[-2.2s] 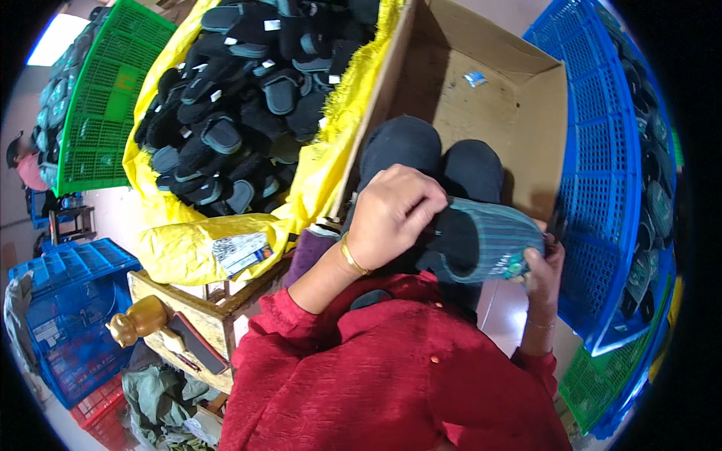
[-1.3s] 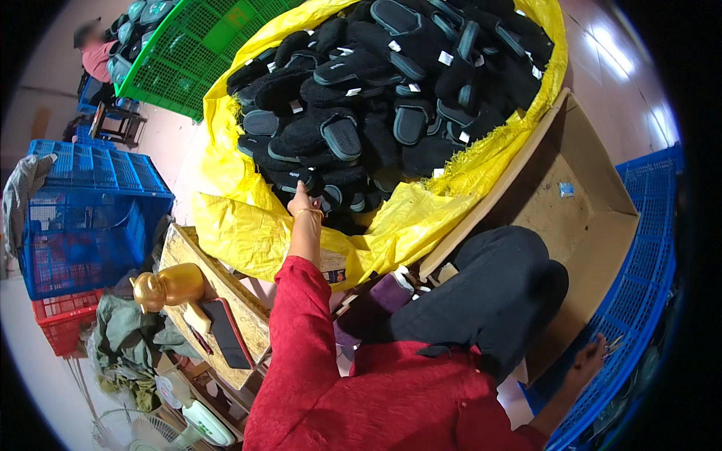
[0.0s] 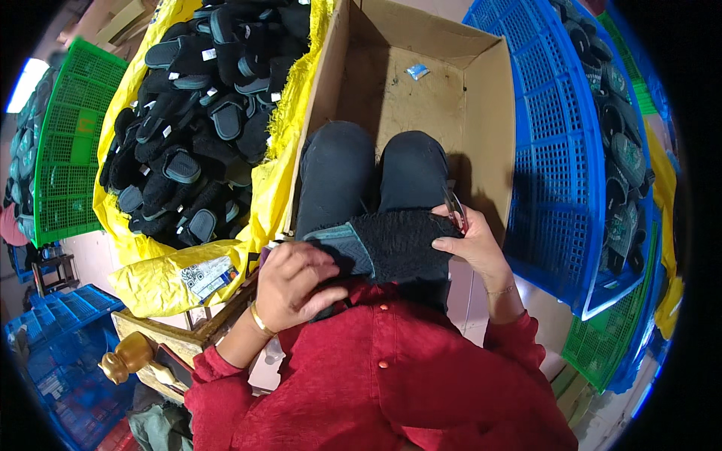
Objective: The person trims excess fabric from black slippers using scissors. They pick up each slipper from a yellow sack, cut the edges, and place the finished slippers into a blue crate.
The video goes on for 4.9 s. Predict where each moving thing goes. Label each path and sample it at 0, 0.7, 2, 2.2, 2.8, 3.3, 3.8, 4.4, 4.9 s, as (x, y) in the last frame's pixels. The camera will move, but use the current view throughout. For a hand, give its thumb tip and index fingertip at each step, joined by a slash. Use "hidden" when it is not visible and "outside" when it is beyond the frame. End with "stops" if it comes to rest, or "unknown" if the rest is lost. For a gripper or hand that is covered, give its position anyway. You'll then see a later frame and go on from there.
black fleece slipper with green plaid side: (381, 247) (394, 271) (397, 258) (391, 242) (360, 217) (360, 220) (362, 223) (363, 223) (445, 205)
small red-handled scissors: (455, 210) (439, 240) (442, 253) (460, 192) (402, 177) (445, 196) (397, 203) (457, 174) (505, 176)
left hand: (340, 290)/(334, 272) (422, 249)/(421, 238) (403, 276)/(408, 209) (394, 227)/(383, 206) (346, 176)/(379, 172) (344, 185)/(383, 190) (344, 184)/(383, 189) (343, 183)/(379, 191) (449, 164)/(447, 147)
right hand: (434, 248)/(432, 215) (421, 269)/(424, 239) (423, 271)/(432, 248) (452, 210)/(442, 218) (381, 194)/(400, 181) (443, 193)/(431, 198) (387, 217)/(405, 211) (472, 177)/(440, 202) (474, 194)/(473, 174)

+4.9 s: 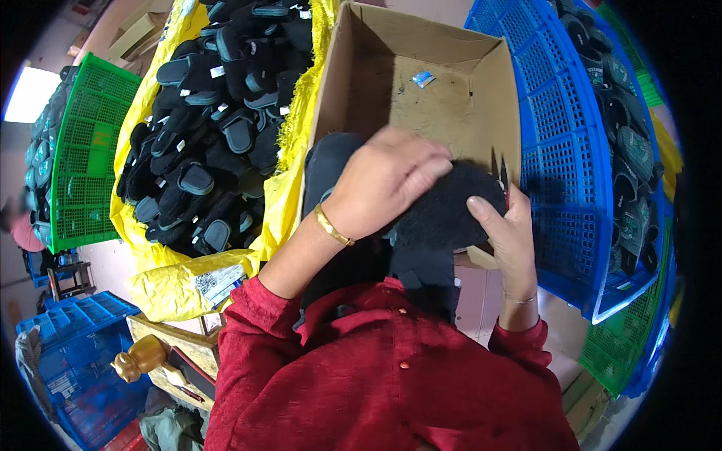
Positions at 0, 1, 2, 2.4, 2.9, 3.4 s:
black fleece slipper with green plaid side: (440, 211) (398, 234) (391, 217) (407, 222) (399, 227) (405, 228)
small red-handled scissors: (501, 179) hidden (423, 183) (451, 210) (448, 207) (442, 221)
left hand: (440, 170)/(439, 153) (402, 228)/(401, 217) (374, 261)/(379, 215) (385, 257)/(401, 232) (378, 262)/(373, 230) (379, 263)/(376, 242)
right hand: (470, 198)/(470, 179) (405, 280)/(423, 241) (398, 216)/(396, 203) (416, 227)/(420, 211) (410, 222)/(415, 213) (419, 266)/(419, 230)

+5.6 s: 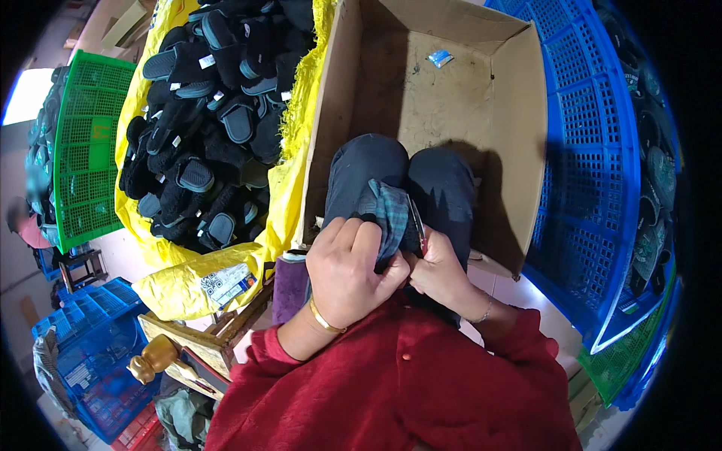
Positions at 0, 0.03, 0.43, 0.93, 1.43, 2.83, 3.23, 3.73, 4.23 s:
black fleece slipper with green plaid side: (389, 223) (387, 222) (379, 223) (390, 265) (407, 281) (428, 232) (422, 199) (431, 258) (417, 261)
small red-handled scissors: (419, 225) (416, 225) (406, 218) (453, 249) (429, 264) (468, 215) (447, 225) (464, 230) (473, 225)
left hand: (394, 254)/(372, 251) (393, 252)/(371, 251) (380, 270)/(363, 251) (366, 302)/(370, 259) (378, 298)/(394, 261) (403, 225)/(413, 208) (401, 174)/(402, 155) (415, 262)/(425, 251) (388, 302)/(403, 283)
right hand: (390, 252)/(385, 236) (387, 251)/(382, 234) (372, 238)/(367, 220) (416, 266)/(420, 232) (414, 302)/(428, 255) (437, 214)/(462, 209) (420, 216)/(440, 212) (436, 235)/(452, 227) (464, 233)/(461, 234)

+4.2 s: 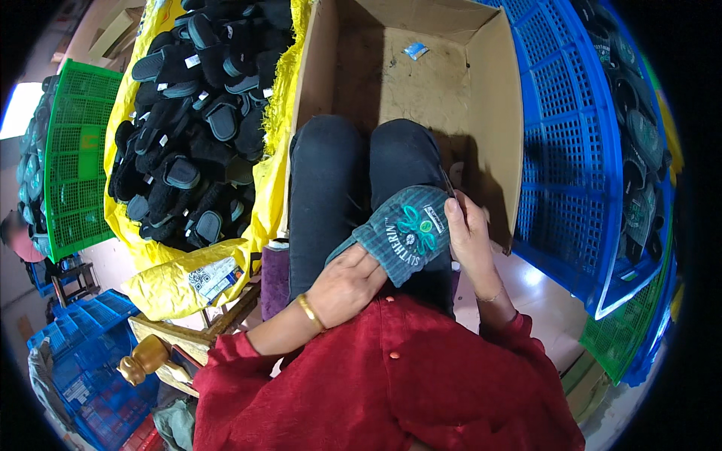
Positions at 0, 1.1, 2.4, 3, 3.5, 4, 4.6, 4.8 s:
black fleece slipper with green plaid side: (400, 235) (396, 235) (406, 210) (411, 207) (571, 139) hidden hidden hidden
black fleece slipper with white tag: hidden hidden hidden hidden hidden hidden (265, 239) (275, 223)
small red-handled scissors: (453, 194) (484, 188) (499, 178) (499, 176) (530, 174) (555, 173) (478, 147) (479, 143)
left hand: (376, 279)/(389, 258) (344, 254)/(335, 214) (340, 221)/(337, 219) (324, 147)/(301, 109) (228, 186)/(235, 182) (268, 256)/(268, 255) (272, 243)/(267, 253) (279, 223)/(277, 233)
right hand: (445, 200)/(443, 205) (475, 191)/(456, 194) (494, 182)/(472, 188) (499, 182)/(475, 188) (605, 191)/(601, 174) (559, 160)/(548, 158) (461, 144)/(456, 147) (463, 143)/(458, 146)

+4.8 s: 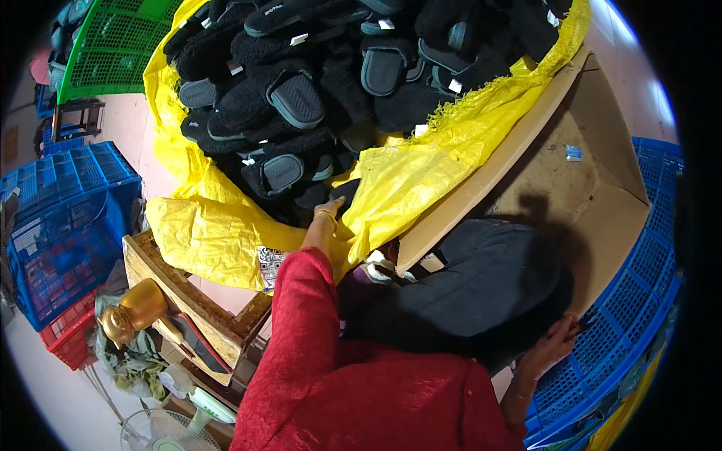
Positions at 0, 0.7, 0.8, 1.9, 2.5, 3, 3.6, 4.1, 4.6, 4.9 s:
black fleece slipper with white tag: (342, 194) (481, 343) (478, 349) (496, 400) (505, 395) (495, 361) (498, 363) (497, 380) (507, 374) (509, 379)
small red-handled scissors: (576, 328) (542, 361) (538, 360) (510, 396) (530, 397) (552, 393) (563, 361) (548, 359) (550, 356) (541, 354)
left hand: (347, 198)/(336, 204) (454, 362)/(442, 360) (453, 369)/(440, 367) (496, 418)/(512, 409) (486, 417)/(535, 393) (527, 329)/(533, 328) (519, 326)/(524, 313) (532, 365)/(548, 355) (546, 347)/(546, 345) (552, 347)/(554, 343)
right hand: (570, 316)/(565, 313) (500, 376)/(531, 346) (498, 378)/(526, 349) (484, 394)/(508, 380) (504, 399)/(525, 381) (533, 399)/(537, 388) (554, 358)/(543, 364) (548, 350)/(544, 351) (548, 360)/(545, 352) (533, 363)/(539, 361)

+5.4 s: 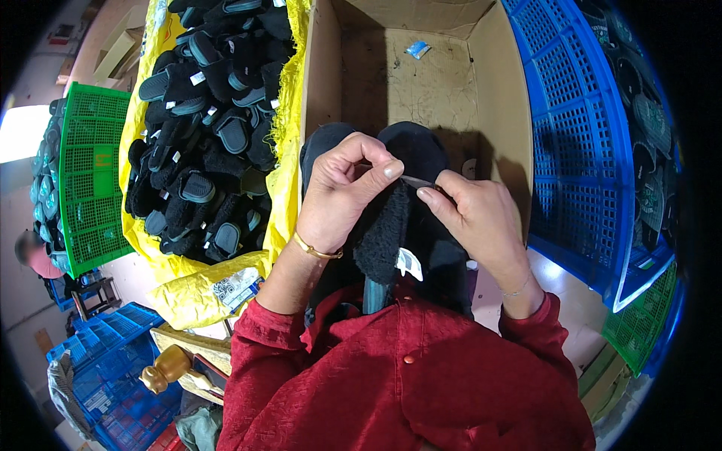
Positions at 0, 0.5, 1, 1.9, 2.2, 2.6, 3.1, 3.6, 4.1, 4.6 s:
black fleece slipper with white tag: (384, 233) (400, 230) (421, 225) (444, 250) (439, 249) (402, 231) stops
small red-handled scissors: (423, 185) (429, 156) (500, 184) (501, 227) (497, 224) (465, 178) (456, 193) (459, 190) (456, 190) (451, 189)
left hand: (398, 166)/(392, 166) (374, 136)/(380, 139) (396, 188)/(383, 129) (428, 274)/(434, 256) (422, 272)/(423, 253) (391, 186)/(410, 168) (409, 236)/(406, 212) (407, 238)/(405, 216) (395, 244)/(397, 209) (394, 226)/(389, 202)
right hand: (423, 197)/(450, 200) (411, 177)/(433, 165) (472, 218)/(469, 183) (470, 255)/(465, 221) (465, 242)/(461, 217) (446, 200)/(445, 162) (430, 223)/(434, 190) (428, 218)/(434, 193) (424, 208)/(432, 195) (421, 202)/(431, 194)

